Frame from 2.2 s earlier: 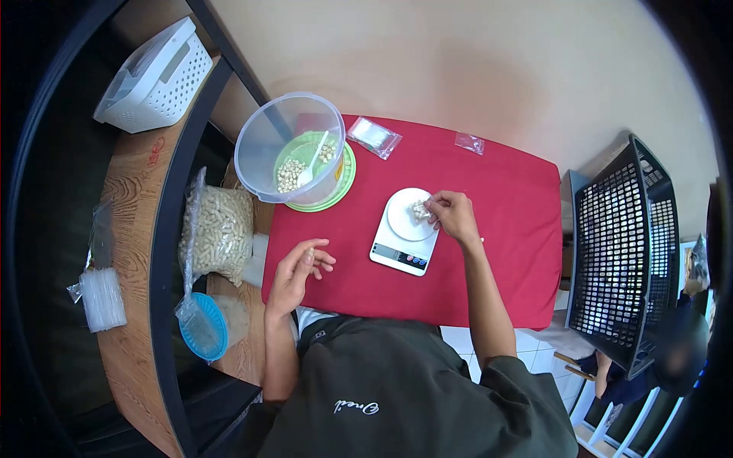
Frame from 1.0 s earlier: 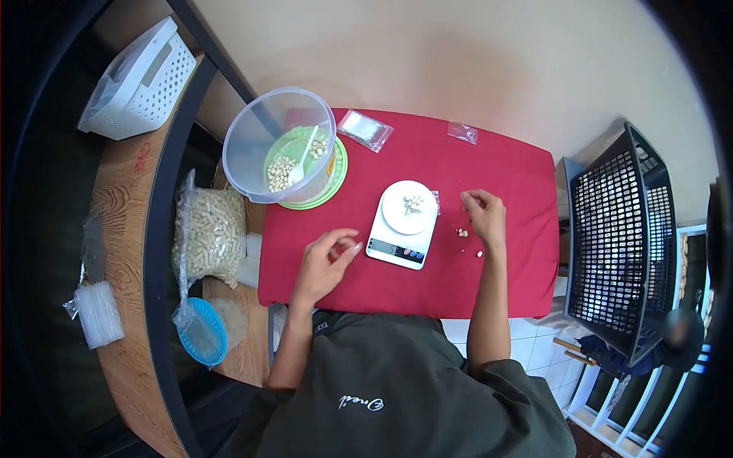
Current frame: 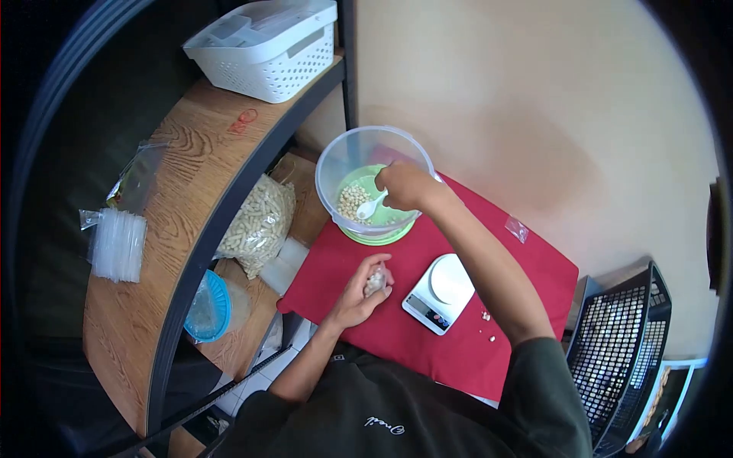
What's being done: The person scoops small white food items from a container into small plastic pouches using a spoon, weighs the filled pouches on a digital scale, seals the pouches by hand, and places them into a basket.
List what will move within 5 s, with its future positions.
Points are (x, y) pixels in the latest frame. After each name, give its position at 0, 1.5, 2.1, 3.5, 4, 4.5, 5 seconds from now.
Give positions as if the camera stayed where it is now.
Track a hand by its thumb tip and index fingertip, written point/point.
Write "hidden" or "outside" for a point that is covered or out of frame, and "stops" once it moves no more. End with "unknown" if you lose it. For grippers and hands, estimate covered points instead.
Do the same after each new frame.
small clear plastic pouch: (376, 281) (321, 239) (342, 185) (334, 182) (316, 170) (353, 171) (347, 173)
white plastic spoon: (374, 203) (371, 194) (403, 157) (371, 186) (370, 183) (405, 144) (407, 154)
left hand: (392, 292)/(392, 259) (341, 246)/(327, 215) (367, 187)/(348, 161) (331, 167)/(339, 167) (325, 163)/(321, 150) (371, 172)/(358, 152) (353, 165)/(361, 143)
right hand: (390, 194)/(386, 188) (388, 185)/(387, 182) (432, 149)/(424, 145) (378, 172)/(377, 171) (390, 179)/(389, 175) (435, 135)/(433, 132) (425, 142)/(426, 143)

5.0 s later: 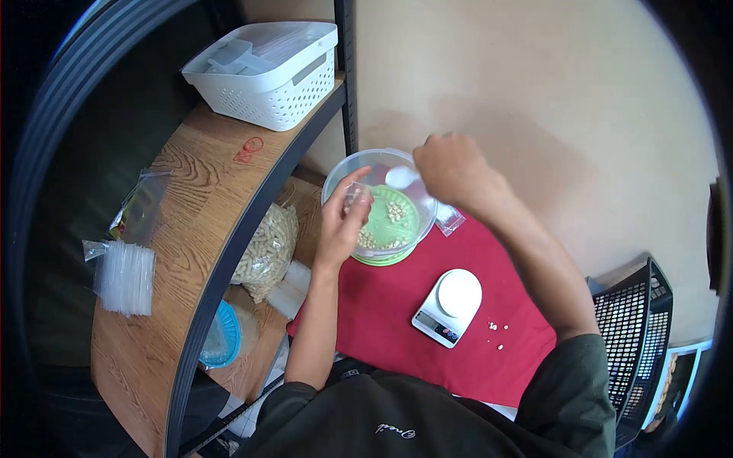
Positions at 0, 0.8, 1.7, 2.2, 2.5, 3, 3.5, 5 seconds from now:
small clear plastic pouch: (356, 200) (423, 295) (461, 292) (461, 292) (461, 292) (462, 296) (467, 298) (509, 315)
white plastic spoon: (410, 175) (380, 220) stops
left hand: (364, 194)/(369, 171) (385, 254)/(422, 236) (411, 316)/(412, 306) (383, 299)/(382, 294) (419, 299)/(419, 289) (462, 303)/(475, 280) (467, 308)/(472, 283) (519, 304)/(515, 305)
right hand: (431, 167)/(431, 167) (444, 277)/(442, 270) (490, 304)/(495, 303) (535, 375)/(545, 383) (538, 378)/(546, 384) (535, 338)/(540, 336) (488, 302)/(491, 295) (555, 349)/(560, 342)

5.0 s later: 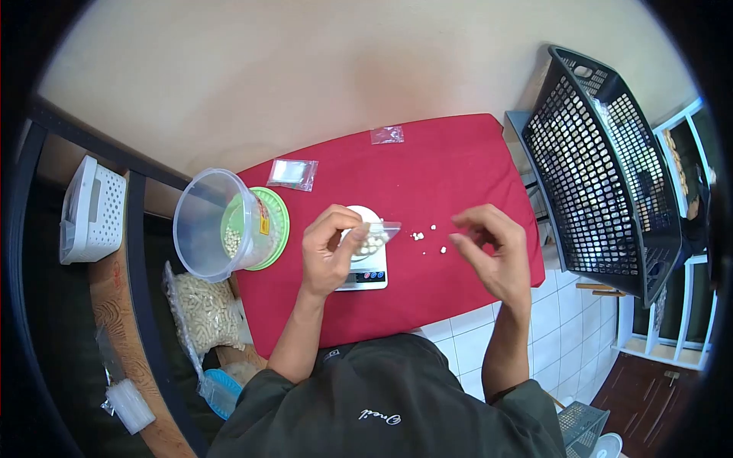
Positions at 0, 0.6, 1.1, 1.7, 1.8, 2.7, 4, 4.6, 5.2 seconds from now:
small clear plastic pouch: (372, 238) (414, 253) (644, 129) hidden hidden hidden hidden hidden hidden
pack of empty plastic pouches: (292, 174) (292, 174) (292, 174) (292, 174) (292, 174) (288, 175) (294, 235) (299, 238) (304, 230)
left hand: (359, 225)/(357, 230) (412, 245)/(414, 240) (395, 228)/(400, 212) (357, 229)/(357, 217) (356, 231)/(357, 219) (310, 286)/(312, 277) (253, 231)/(279, 203) (259, 234)/(281, 210) (273, 222)/(297, 207)
right hand: (456, 242)/(459, 229) (443, 247)/(441, 239) (656, 129)/(655, 126) (596, 142)/(593, 139) (608, 129)/(605, 124) (307, 172)/(311, 160) (339, 256)/(339, 253) (342, 252)/(332, 247) (330, 249)/(324, 243)

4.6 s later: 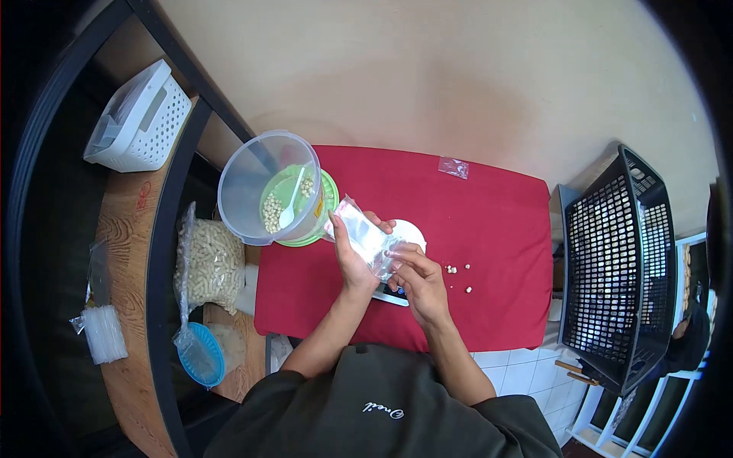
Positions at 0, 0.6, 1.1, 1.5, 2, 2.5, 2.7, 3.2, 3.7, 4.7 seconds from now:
pack of empty plastic pouches: (363, 236) (366, 229) (370, 207) (357, 169) stops
small clear plastic pouch: hidden hidden (398, 226) (429, 235) (439, 252) (408, 283) (388, 286) (364, 270) (362, 257) (347, 253)
left hand: (327, 217)/(356, 203) (343, 210)/(368, 205) (384, 209)/(381, 198) (366, 167)/(362, 167) (410, 242)/(411, 237) (402, 285)/(402, 274) (383, 287)/(386, 279) (361, 276)/(365, 268) (358, 265)/(357, 254) (343, 254)/(344, 248)
right hand: (397, 263)/(389, 255) (383, 255)/(377, 248) (406, 229)/(405, 228) (441, 242)/(434, 240) (449, 263)/(444, 258) (408, 283)/(411, 286) (388, 287)/(391, 289) (376, 274)/(376, 271) (375, 260)/(378, 257) (355, 259)/(355, 252)

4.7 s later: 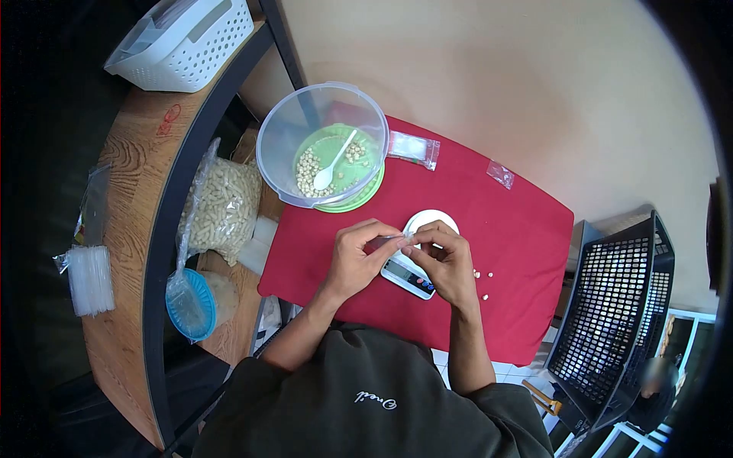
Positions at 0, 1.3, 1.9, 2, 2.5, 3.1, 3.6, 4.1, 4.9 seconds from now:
white plastic spoon: (333, 163) (333, 163) (328, 171) (328, 171) (316, 157) (320, 152) (353, 109) (329, 106) (342, 161)
small clear plastic pouch: (401, 239) (317, 245) (286, 231) (282, 231) (264, 224) (259, 195) (307, 140) (312, 139) (258, 142)
left hand: (396, 239)/(398, 233) (328, 261)/(330, 244) (279, 242)/(306, 213) (267, 244)/(304, 213) (260, 236)/(286, 215) (276, 201)/(262, 180) (322, 145)/(306, 125) (326, 145)/(310, 125) (258, 127)/(262, 121)
right hand: (409, 248)/(410, 240) (344, 242)/(331, 232) (335, 155)/(338, 155) (336, 154)/(339, 154) (327, 145)/(326, 143) (340, 138)/(340, 136) (387, 90)/(384, 92) (353, 76)/(360, 79) (343, 145)/(344, 142)

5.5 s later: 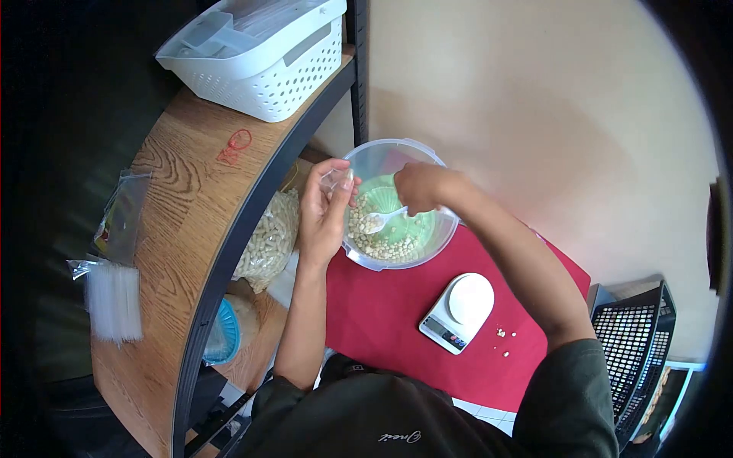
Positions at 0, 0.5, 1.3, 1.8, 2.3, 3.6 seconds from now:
white plastic spoon: (387, 216) (450, 175) (420, 193) (406, 205) (393, 216) (393, 216)
small clear plastic pouch: (340, 187) (386, 194) (374, 193) (375, 228) (482, 276) (476, 307)
left hand: (350, 181)/(345, 159) (401, 205)/(389, 178) (391, 189)/(390, 169) (337, 186)/(384, 156) (348, 260)/(375, 235) (420, 327)/(424, 312)
right hand: (418, 208)/(416, 202) (489, 172)/(483, 167) (446, 185)/(446, 184) (415, 203)/(421, 192) (488, 267)/(488, 262) (515, 320)/(520, 316)

